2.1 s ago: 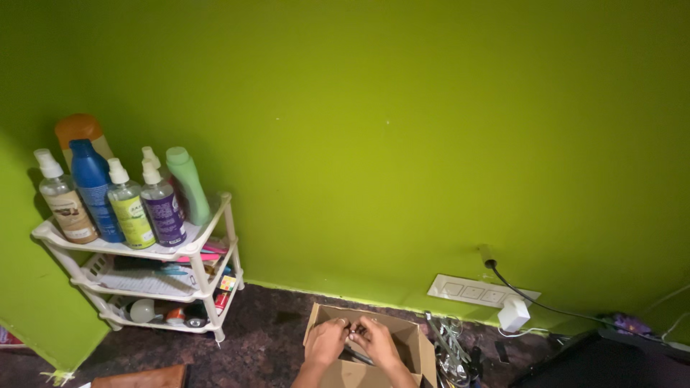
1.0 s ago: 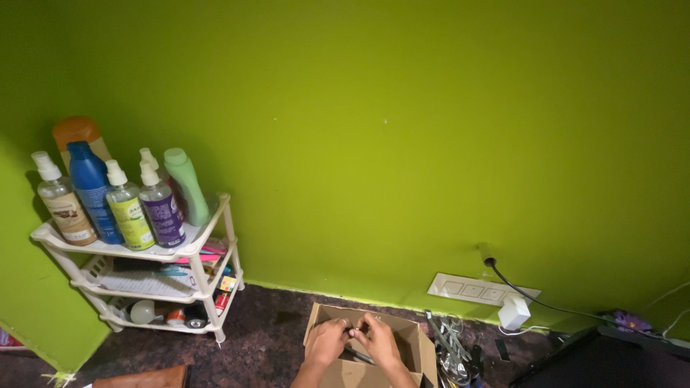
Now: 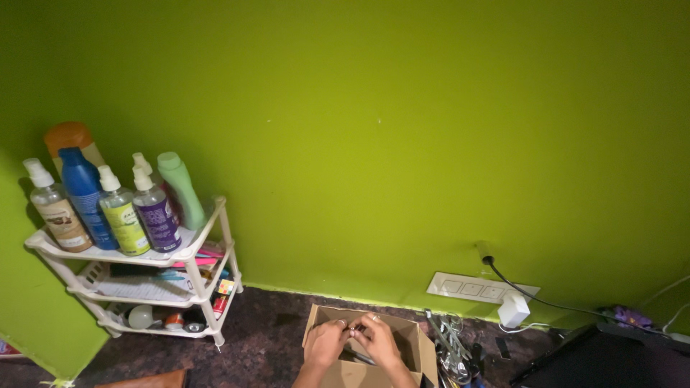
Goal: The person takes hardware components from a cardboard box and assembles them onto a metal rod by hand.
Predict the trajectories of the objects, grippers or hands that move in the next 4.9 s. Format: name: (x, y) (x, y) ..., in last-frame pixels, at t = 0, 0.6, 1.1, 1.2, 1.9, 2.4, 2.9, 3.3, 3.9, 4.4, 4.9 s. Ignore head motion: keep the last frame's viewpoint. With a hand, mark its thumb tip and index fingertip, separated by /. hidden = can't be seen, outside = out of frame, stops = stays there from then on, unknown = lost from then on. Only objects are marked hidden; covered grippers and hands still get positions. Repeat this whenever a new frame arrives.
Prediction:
small metal fastener: (351, 329) (351, 329) (354, 326) (358, 323) (412, 303) (458, 333) (451, 341) (453, 342) hidden hidden hidden
left hand: (352, 332)/(344, 329) (350, 332)/(343, 330) (352, 331)/(344, 330) (353, 332)/(344, 330) (353, 334)/(341, 335) (351, 333)/(341, 334) (349, 333)/(341, 334) (350, 333)/(341, 332) (351, 333)/(341, 333) (339, 329)/(341, 316) (338, 336)/(343, 313)
right hand: (352, 332)/(354, 325) (352, 333)/(352, 327) (355, 328)/(356, 321) (358, 324)/(358, 318) (407, 302)/(410, 295) (453, 331)/(456, 325) (449, 339)/(451, 334) (450, 341)/(454, 336) (449, 333)/(450, 328) (422, 304)/(424, 302) (367, 333)/(367, 326)

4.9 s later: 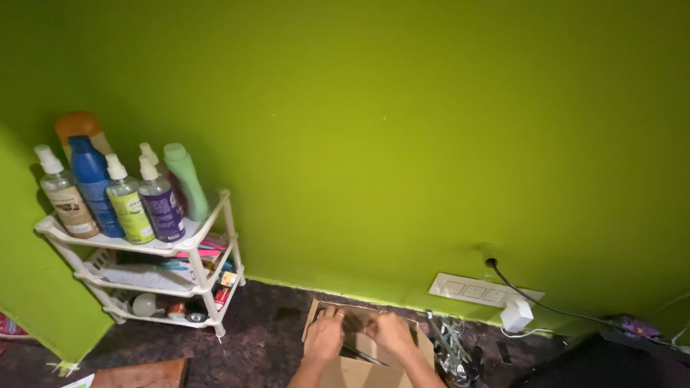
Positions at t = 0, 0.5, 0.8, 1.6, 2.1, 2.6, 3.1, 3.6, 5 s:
right hand: (367, 332)/(367, 324) (355, 346)/(357, 338) (354, 343)/(355, 338) (334, 351)/(341, 338) (338, 350)/(340, 340) (358, 341)/(359, 337) (353, 359)/(354, 350) (356, 359)/(358, 349) (364, 345)/(365, 339)

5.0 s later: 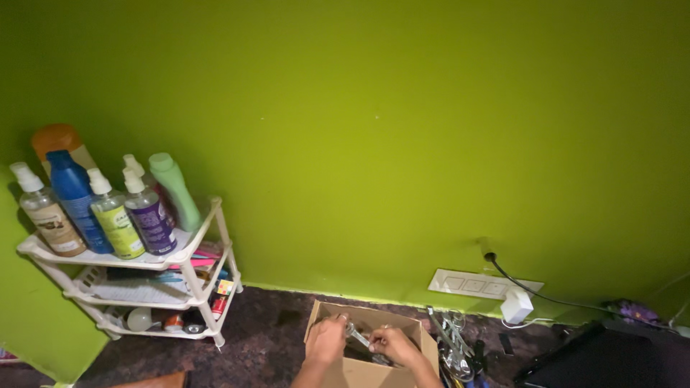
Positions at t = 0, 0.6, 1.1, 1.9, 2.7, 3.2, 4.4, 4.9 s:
silver open-ended wrench: (361, 338) (368, 325) stops
left hand: (340, 329)/(345, 319) (347, 326)/(350, 310) (351, 329)/(351, 308) (353, 331)/(354, 308) (349, 323)/(347, 317) (348, 319)/(346, 317) (350, 322)/(350, 306) (350, 318)/(347, 314)
right hand: (368, 348)/(368, 341) (379, 330)/(381, 328) (386, 331)/(388, 317) (387, 327)/(389, 318) (389, 324)/(387, 320) (395, 320)/(392, 318) (392, 323)/(391, 313) (394, 317)/(389, 324)

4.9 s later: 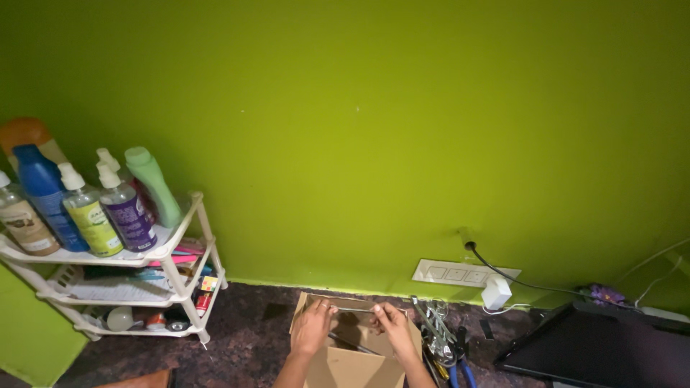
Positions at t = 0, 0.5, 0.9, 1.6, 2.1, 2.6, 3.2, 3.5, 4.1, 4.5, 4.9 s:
silver open-ended wrench: (354, 310) (353, 315) (353, 314) (350, 316) (348, 321) (354, 310) (409, 294) (445, 316) (443, 329) stops
right hand: (376, 306)/(371, 313) (374, 307)/(369, 317) (373, 310)/(367, 313) (362, 326)/(363, 316) (357, 330)/(362, 323) (363, 323)/(366, 316) (410, 309)/(415, 305) (444, 328)/(452, 326) (441, 332)/(448, 329) (444, 333)/(447, 328) (448, 327)/(451, 329)

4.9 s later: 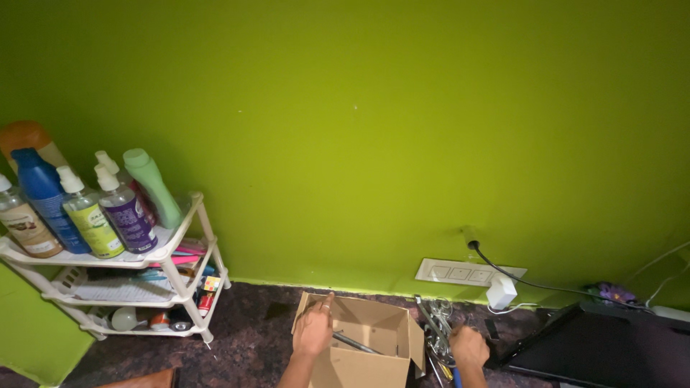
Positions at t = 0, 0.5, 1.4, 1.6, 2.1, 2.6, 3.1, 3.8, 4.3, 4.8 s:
left hand: (326, 317)/(329, 293) (326, 315)/(329, 294) (325, 318)/(329, 293) (324, 318)/(328, 293) (326, 317)/(329, 291) (326, 320)/(329, 292) (336, 314)/(329, 309) (336, 322)/(335, 318) (335, 321)/(336, 317) (334, 322)/(330, 316)
right hand: (454, 328)/(457, 330) (408, 298)/(410, 291) (337, 321)/(335, 323) (331, 325)/(331, 326) (340, 325)/(342, 326) (349, 319)/(341, 314) (351, 312)/(349, 309) (342, 320)/(343, 315) stops

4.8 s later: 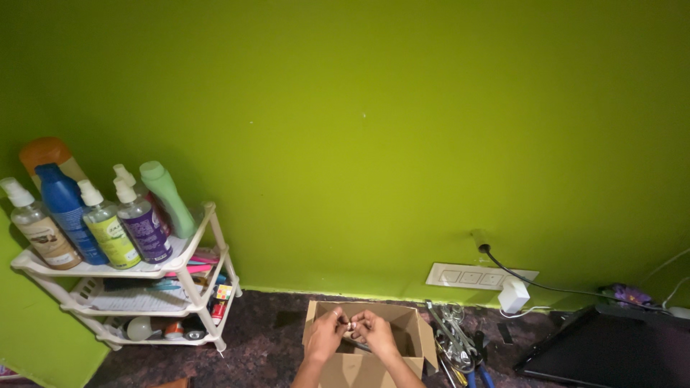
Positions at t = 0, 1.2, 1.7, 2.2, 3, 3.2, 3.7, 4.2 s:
small metal fastener: (350, 324) (350, 324) (351, 321) (359, 316) (421, 304) (454, 312) (465, 319) (455, 314)
left hand: (345, 325)/(342, 320) (350, 327)/(344, 321) (346, 326)/(344, 317) (344, 327)/(339, 307) stops
right hand: (354, 323)/(352, 319) (352, 324)/(354, 320) (352, 321)/(356, 318) (359, 317)/(359, 310) (415, 302)/(418, 299) (450, 306)/(454, 302) (459, 313)/(461, 309) (448, 310)/(450, 302)

